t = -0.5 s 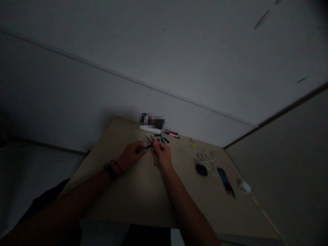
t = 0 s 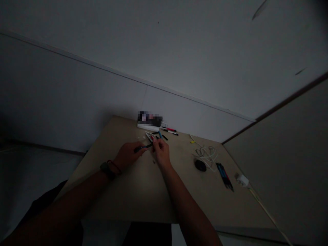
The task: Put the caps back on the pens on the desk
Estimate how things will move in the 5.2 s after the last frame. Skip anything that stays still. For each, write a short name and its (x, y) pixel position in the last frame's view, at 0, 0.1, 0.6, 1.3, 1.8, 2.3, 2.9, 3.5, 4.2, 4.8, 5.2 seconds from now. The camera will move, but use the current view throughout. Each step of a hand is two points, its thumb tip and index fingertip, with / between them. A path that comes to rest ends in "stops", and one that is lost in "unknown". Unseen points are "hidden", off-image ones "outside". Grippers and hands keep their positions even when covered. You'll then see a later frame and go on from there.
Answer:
blue pen with black grip: (144, 147) (143, 147) (140, 146) (138, 146) (138, 146) (141, 140) (142, 142) (143, 143) (155, 152) (177, 142) (171, 133)
left hand: (147, 149)/(144, 152) (147, 149)/(144, 151) (143, 148)/(142, 146) (143, 149)/(143, 147) (142, 148)/(141, 147) (135, 141)/(135, 137) (133, 144)/(135, 136) (134, 145)/(137, 141) (142, 158)/(144, 155) (142, 158)/(143, 157) (141, 156)/(141, 157)
right hand: (153, 139)/(154, 149) (153, 139)/(154, 150) (152, 139)/(152, 151) (148, 141)/(151, 151) (147, 142)/(150, 151) (157, 139)/(153, 147) (154, 139)/(153, 148) (155, 138)/(153, 149) (153, 149)/(151, 156) (176, 143)/(181, 139) (173, 137)/(175, 131)

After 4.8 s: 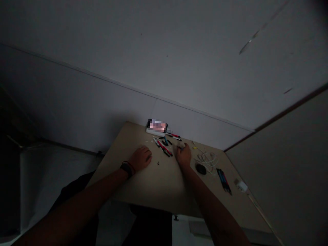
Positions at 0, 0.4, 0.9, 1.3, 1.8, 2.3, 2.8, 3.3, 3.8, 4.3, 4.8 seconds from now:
blue pen with black grip: (181, 147) (175, 138) stops
left hand: (151, 158)/(151, 158) (150, 157)/(150, 157) (148, 154)/(148, 155) (145, 157)/(145, 157) (147, 172)/(152, 161) (151, 174)/(160, 167) (153, 170)/(159, 159) (152, 157)/(153, 146) (150, 153)/(153, 142) (150, 152)/(152, 141) (149, 153)/(152, 145)
right hand: (179, 147)/(184, 145) (177, 142)/(179, 137) (178, 143)/(179, 140) (183, 160)/(180, 161) (170, 173)/(172, 167) (160, 161)/(165, 151) (160, 159)/(165, 151) (163, 154)/(167, 149) (165, 154)/(169, 150) (166, 154)/(169, 150) (170, 154)/(170, 150)

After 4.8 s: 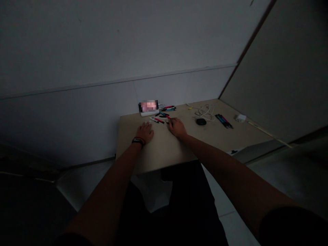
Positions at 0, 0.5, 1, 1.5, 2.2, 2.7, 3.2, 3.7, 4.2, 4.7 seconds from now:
red pen barrel: (169, 120) (171, 120) (161, 123) (150, 123) (137, 124) (141, 124) (143, 123) (140, 123) (136, 122) (136, 123)
left hand: (152, 132)/(152, 125) (152, 132)/(152, 126) (154, 131)/(155, 122) (151, 131)/(153, 122) (137, 121)/(140, 124) (144, 122)/(145, 122) (145, 125)/(146, 125) (144, 123)/(144, 123) (140, 121)/(144, 123) (139, 122)/(140, 123)
right hand: (169, 123)/(168, 121) (174, 123)/(171, 120) (163, 126)/(163, 125) (154, 125)/(153, 128) (159, 122)/(157, 127) (165, 119)/(164, 119) (164, 119)/(163, 119) (164, 119)/(162, 120) (164, 120)/(163, 120) (160, 120)/(158, 121)

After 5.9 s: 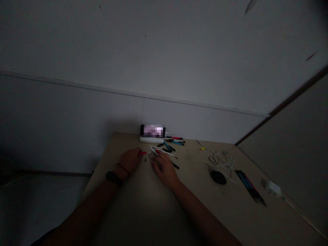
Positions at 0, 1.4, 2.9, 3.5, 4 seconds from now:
red pen barrel: (141, 154) (148, 161) (140, 154) (132, 152) (136, 154)
left hand: (142, 155)/(140, 156) (153, 161)/(152, 164) (143, 154)/(146, 158) (138, 150)/(140, 155) (142, 152)/(143, 157)
right hand: (153, 162)/(150, 162) (158, 159)/(155, 159) (168, 154)/(163, 153) (168, 156)/(166, 156) (168, 156)/(167, 155)

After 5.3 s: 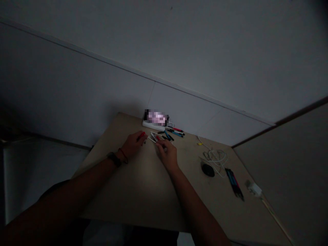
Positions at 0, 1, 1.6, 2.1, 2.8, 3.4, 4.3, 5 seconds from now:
red pen barrel: (141, 137) (148, 145) (148, 146) (148, 146) (142, 138) (143, 139) (147, 144) (147, 145)
thin white pen refill: (153, 141) (160, 143) (157, 144) (157, 143) (147, 135) (148, 135) (155, 143) (153, 143)
left hand: (147, 136)/(143, 143) (154, 147)/(151, 152) (154, 150)/(155, 148) (154, 149)/(154, 150) (147, 137)/(148, 140) (148, 138)/(147, 143) (151, 146)/(149, 149) (152, 146)/(150, 149)
right hand: (157, 144)/(156, 145) (161, 143)/(158, 146) (154, 146)/(151, 148) (155, 145)/(153, 147) (168, 142)/(167, 141) (168, 142)/(166, 143) (162, 141)/(158, 141) (157, 143)/(154, 141)

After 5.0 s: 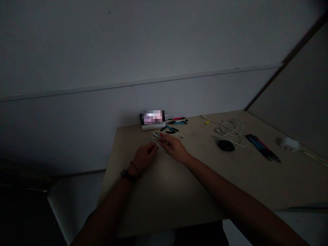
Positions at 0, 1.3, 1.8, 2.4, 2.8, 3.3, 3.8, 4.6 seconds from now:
right hand: (160, 143)/(157, 142) (161, 140)/(160, 137) (176, 144)/(177, 142) (170, 133)/(170, 132) (169, 133)/(169, 132) (169, 133)/(169, 132) (167, 134)/(168, 134) (164, 138)/(164, 133)

